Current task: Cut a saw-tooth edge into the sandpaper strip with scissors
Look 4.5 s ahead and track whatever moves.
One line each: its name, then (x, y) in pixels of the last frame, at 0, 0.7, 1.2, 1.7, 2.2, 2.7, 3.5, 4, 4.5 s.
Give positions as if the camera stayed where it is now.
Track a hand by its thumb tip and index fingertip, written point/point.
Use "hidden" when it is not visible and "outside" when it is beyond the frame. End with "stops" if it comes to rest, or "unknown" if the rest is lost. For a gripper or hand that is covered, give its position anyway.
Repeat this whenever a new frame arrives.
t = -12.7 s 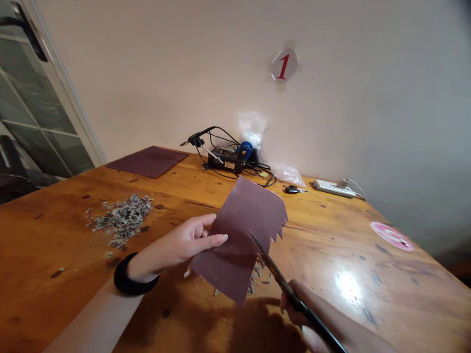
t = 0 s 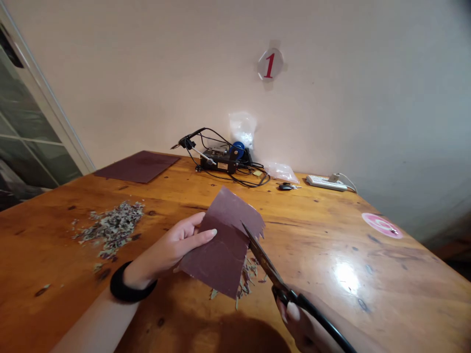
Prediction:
maroon sandpaper strip: (222, 242) (217, 241) (220, 260) (223, 285) (223, 229) (156, 196) (210, 216) (213, 227) (199, 214)
large black-handled scissors: hidden (285, 289) (289, 301) (292, 312) (282, 281) (310, 298) (291, 215) (253, 203) (266, 204)

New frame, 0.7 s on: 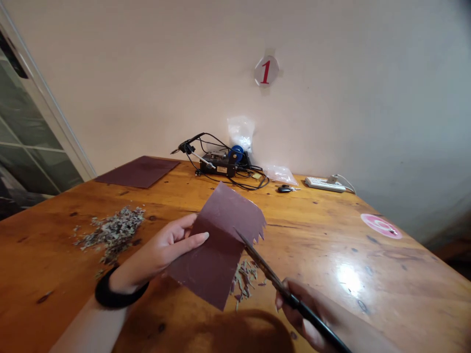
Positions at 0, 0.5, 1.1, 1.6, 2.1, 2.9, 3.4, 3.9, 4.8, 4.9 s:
maroon sandpaper strip: (216, 244) (219, 264) (223, 288) (222, 233) (157, 202) (209, 220) (213, 231) (199, 218) (213, 236) (215, 237)
large black-handled scissors: (284, 291) (288, 304) (292, 315) (281, 284) (309, 300) (288, 218) (251, 207) (264, 207) (259, 203) (257, 204)
right hand: (284, 335)/(273, 318) outside/(296, 324) outside/(297, 317) (282, 298)/(295, 311) (311, 319)/(318, 327) (266, 234)/(279, 234) (235, 219)/(248, 219) (247, 216)/(255, 215) (247, 211)/(256, 210) (248, 213)/(256, 211)

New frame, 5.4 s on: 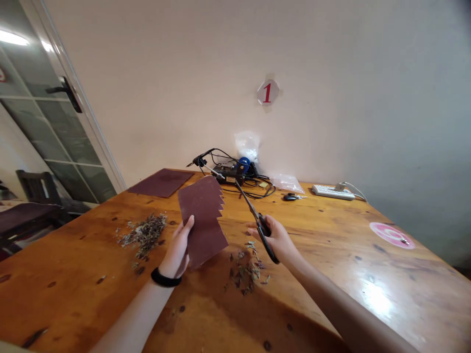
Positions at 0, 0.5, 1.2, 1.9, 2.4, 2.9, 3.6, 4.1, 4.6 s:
maroon sandpaper strip: (202, 221) (213, 230) (216, 233) (239, 257) (210, 243) (205, 249) (204, 222) (226, 251) (222, 252)
large black-handled scissors: (259, 222) (292, 233) (282, 246) (259, 237) (227, 223) (281, 208) (302, 229) (292, 242) (285, 249)
left hand: (198, 215)/(198, 213) (204, 219)/(206, 217) (210, 222)/(205, 206) (246, 273)/(248, 262) (206, 235)/(218, 238) (209, 225)/(215, 223) (200, 219)/(203, 212) (217, 246)/(225, 238) (216, 246)/(224, 240)
right hand: (245, 231)/(258, 229) (299, 238)/(292, 257) (276, 271)/(276, 265) (256, 266)/(254, 244) (225, 241)/(236, 238) (278, 228)/(278, 220) (299, 240)/(297, 244) (295, 244)/(280, 259) (279, 253)/(278, 269)

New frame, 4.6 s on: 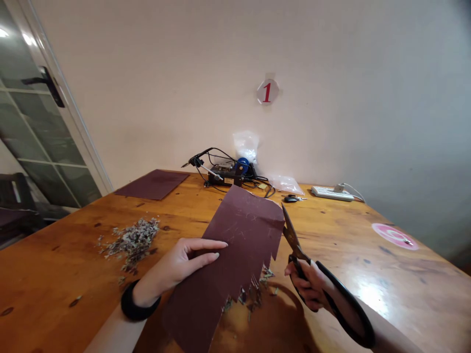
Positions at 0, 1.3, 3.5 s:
maroon sandpaper strip: (227, 261) (229, 264) (228, 217)
left hand: (219, 254)/(228, 247) (219, 259)/(228, 253) (198, 221)/(187, 231)
right hand: (293, 260)/(290, 278) (293, 257)/(304, 282) (299, 246)/(300, 272)

